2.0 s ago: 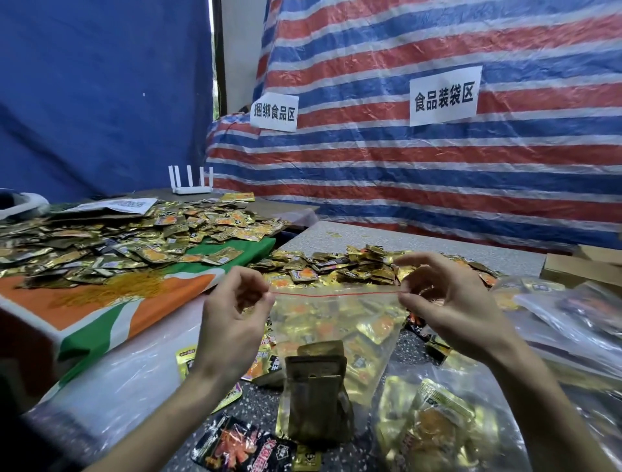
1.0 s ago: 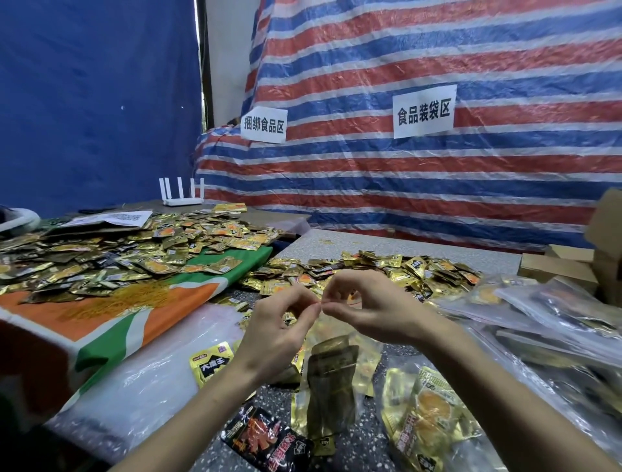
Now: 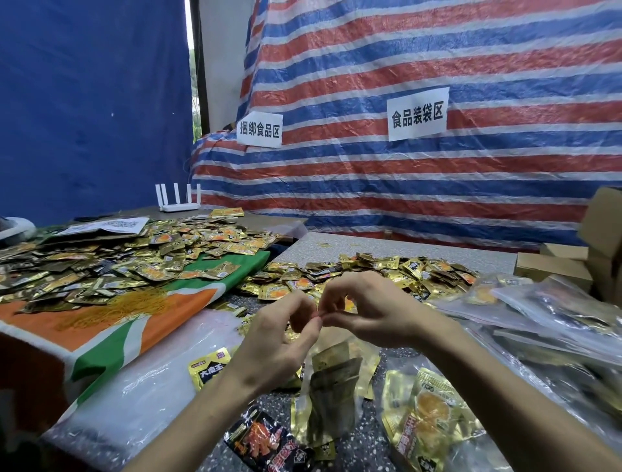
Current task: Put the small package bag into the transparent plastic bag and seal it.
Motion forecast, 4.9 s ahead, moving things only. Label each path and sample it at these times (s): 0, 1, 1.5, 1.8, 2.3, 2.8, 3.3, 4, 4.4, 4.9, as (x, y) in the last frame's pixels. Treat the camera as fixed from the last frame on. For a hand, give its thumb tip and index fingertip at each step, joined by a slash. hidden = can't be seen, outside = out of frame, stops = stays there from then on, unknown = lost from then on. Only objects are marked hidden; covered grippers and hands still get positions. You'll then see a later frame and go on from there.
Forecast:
clear zip bag with gold snack packets: (335, 381) (338, 375) (339, 376) (361, 360) (390, 356) (552, 211) hidden hidden hidden hidden
clear zip bag with red seal: hidden hidden hidden hidden hidden hidden hidden hidden (154, 394) (293, 267)
left hand: (323, 317)/(319, 324) (298, 310)/(299, 320) (296, 313)/(298, 323) (326, 285)/(331, 291) (383, 276)/(389, 279) (452, 306)/(451, 292) (394, 339)/(395, 333) (187, 355)/(183, 363) (186, 339)/(178, 359) (281, 288)/(283, 288)
right hand: (318, 318)/(320, 317) (397, 321)/(397, 324) (411, 316)/(411, 321) (420, 304)/(421, 299) (413, 320)/(401, 319) (571, 199)/(562, 210) (469, 292)/(482, 293) (333, 308)/(333, 311) (356, 304)/(353, 310) (364, 279)/(354, 295)

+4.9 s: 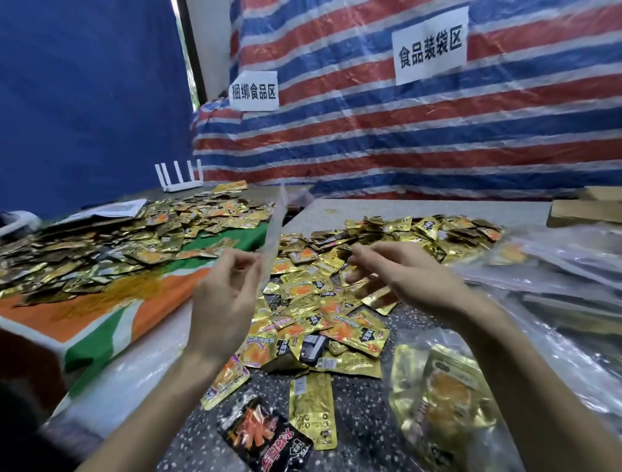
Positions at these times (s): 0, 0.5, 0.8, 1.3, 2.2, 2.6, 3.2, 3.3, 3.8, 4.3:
clear zip bag with red seal: (272, 238) (377, 279) (379, 299) (376, 285) (413, 297) (412, 282) (387, 263) (372, 281) (380, 293) (401, 294)
bundle of gold snack packets: hidden hidden hidden hidden hidden hidden (337, 176) (354, 187) (371, 267) (388, 318)
left hand: (259, 264)/(261, 264) (368, 327)/(360, 314) (393, 252)/(378, 275) (358, 225)/(365, 240) (386, 265)/(378, 268) unknown
right hand: (353, 247)/(347, 266) (367, 266)/(369, 277) (372, 277)/(376, 287) (424, 255)/(427, 257) (426, 208)/(433, 232) (430, 227)/(427, 230) (396, 257)/(396, 269) (388, 269)/(392, 279) (403, 233)/(398, 243) (418, 222)/(420, 233)

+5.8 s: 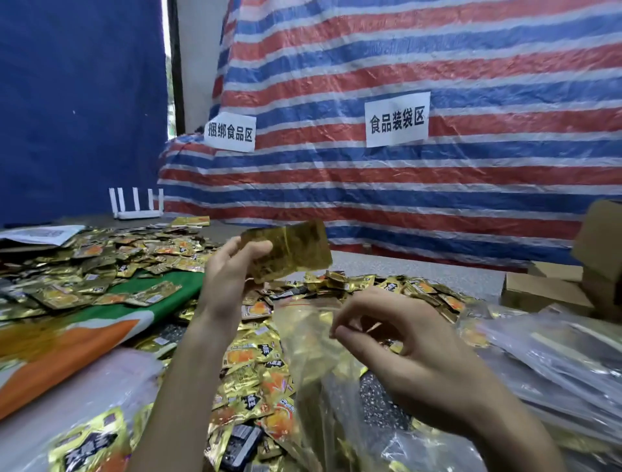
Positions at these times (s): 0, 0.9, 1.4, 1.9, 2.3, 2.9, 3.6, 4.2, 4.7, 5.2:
clear zip bag with red seal: (321, 384) (333, 389) (304, 379) (296, 386) (305, 382) (296, 389) (298, 409) (309, 407) (308, 401) (310, 420)
bundle of gold snack packets: (319, 423) (336, 448) (306, 428) (309, 428) (316, 431) (307, 437) hidden hidden (310, 448) (313, 447)
bundle of gold snack packets: (287, 250) (324, 438) (272, 407) (275, 410) (279, 416) (270, 430) (286, 453) (291, 452) (280, 446) (293, 461)
left hand: (270, 246)/(269, 242) (310, 327)/(304, 347) (260, 312)/(270, 264) (242, 322)/(243, 314) (240, 312)/(246, 301) (276, 304)/(269, 312) (293, 341)/(284, 343) (287, 336)/(283, 338) (298, 330)/(292, 331) (314, 346)/(307, 348)
right hand: (334, 328)/(335, 341) (354, 308)/(355, 322) (366, 311)/(354, 297) (366, 317)/(356, 307) (377, 305)/(387, 291) (326, 315)/(333, 270) (296, 342)/(296, 342) (314, 332)/(316, 337) (318, 340)/(321, 317) (301, 342)/(307, 345)

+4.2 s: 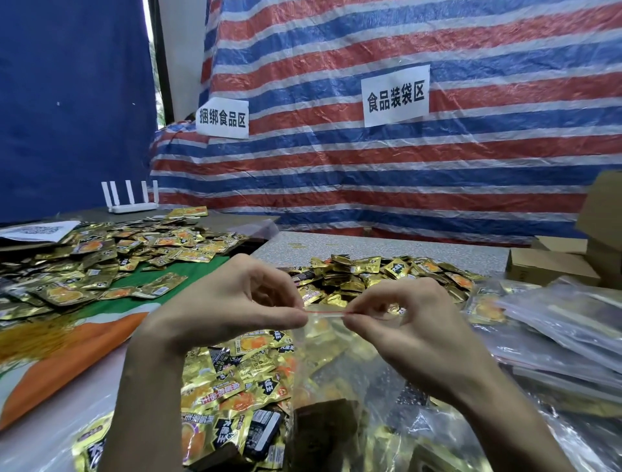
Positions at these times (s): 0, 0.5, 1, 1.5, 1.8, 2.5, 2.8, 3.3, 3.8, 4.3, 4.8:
clear zip bag with red seal: (340, 389) (339, 384) (342, 402) (336, 389) (338, 380) (334, 396) (335, 399) (333, 401) (332, 404) (333, 409) (341, 409)
bundle of gold snack packets: (326, 435) (315, 430) (326, 444) (312, 435) (304, 423) (313, 441) (313, 443) (314, 445) (309, 446) (310, 448) (320, 450)
left hand: (313, 320)/(307, 322) (324, 313)/(317, 314) (340, 328)/(333, 331) (312, 309)/(312, 317) (294, 302)/(293, 311) (318, 323)/(320, 327) (319, 324)/(314, 327) (320, 330)/(315, 328) (334, 336)/(328, 336) (334, 340)/(327, 341) (336, 335)/(335, 330)
right hand: (339, 314)/(340, 320) (344, 322)/(344, 299) (326, 325)/(334, 328) (346, 320)/(359, 330) (370, 321)/(384, 333) (323, 321)/(324, 308) (330, 327)/(334, 330) (328, 328)/(330, 330) (326, 341)/(330, 338) (328, 342)/(335, 342) (334, 339)/(340, 340)

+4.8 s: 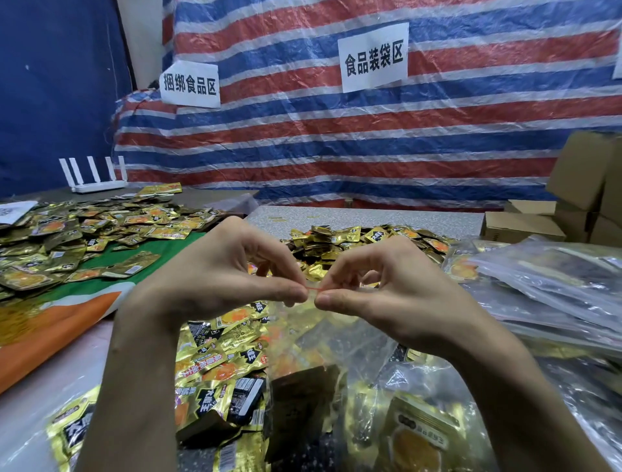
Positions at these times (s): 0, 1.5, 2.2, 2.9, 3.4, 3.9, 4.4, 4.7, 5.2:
clear zip bag with red seal: (319, 368) (376, 338) (392, 369) (392, 369) (392, 369) hidden hidden hidden hidden
bundle of gold snack packets: (302, 409) (350, 347) (374, 357) (374, 357) (374, 357) hidden hidden hidden hidden
clear zip bag with red seal: hidden hidden hidden (15, 459) (91, 298) (281, 352) (273, 419) (250, 407) (260, 407)
left hand: (311, 296)/(310, 293) (391, 232)/(390, 241) (299, 309)/(293, 318) (59, 409)/(39, 429) (54, 317)/(51, 339) (302, 417)/(266, 433) (262, 389)/(291, 411) (174, 371)/(186, 434) (216, 300)/(256, 344)
right hand: (309, 301)/(316, 302) (413, 277)/(424, 276) (368, 265)/(380, 283) (313, 332)/(318, 330) (281, 320)/(288, 328) (298, 317)/(293, 343) (262, 387)/(280, 393) (317, 328)/(317, 317) (301, 337)/(310, 357)

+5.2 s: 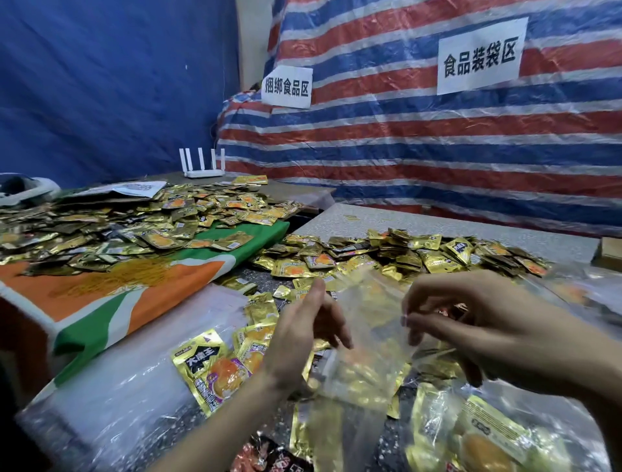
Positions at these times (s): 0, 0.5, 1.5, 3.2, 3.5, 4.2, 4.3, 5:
clear zip bag with red seal: (362, 365) (434, 352) (395, 364) hidden hidden (381, 329) (380, 331) (389, 350)
bundle of gold snack packets: hidden (258, 312) (345, 240) hidden hidden (363, 370) (362, 376) (370, 397)
gold snack packets with orange print: hidden hidden hidden (296, 270) (304, 272) (304, 237) (310, 221) (368, 287)
left hand: (322, 276)/(348, 321) (261, 288)/(252, 274) (321, 235)/(321, 193) (294, 277)/(296, 267) (302, 273)/(290, 261) (302, 238)/(296, 219) (305, 223)/(301, 200) (364, 288)/(375, 258)
right hand: (401, 317)/(408, 335) (423, 309)/(422, 308) (418, 327)/(411, 332) unknown

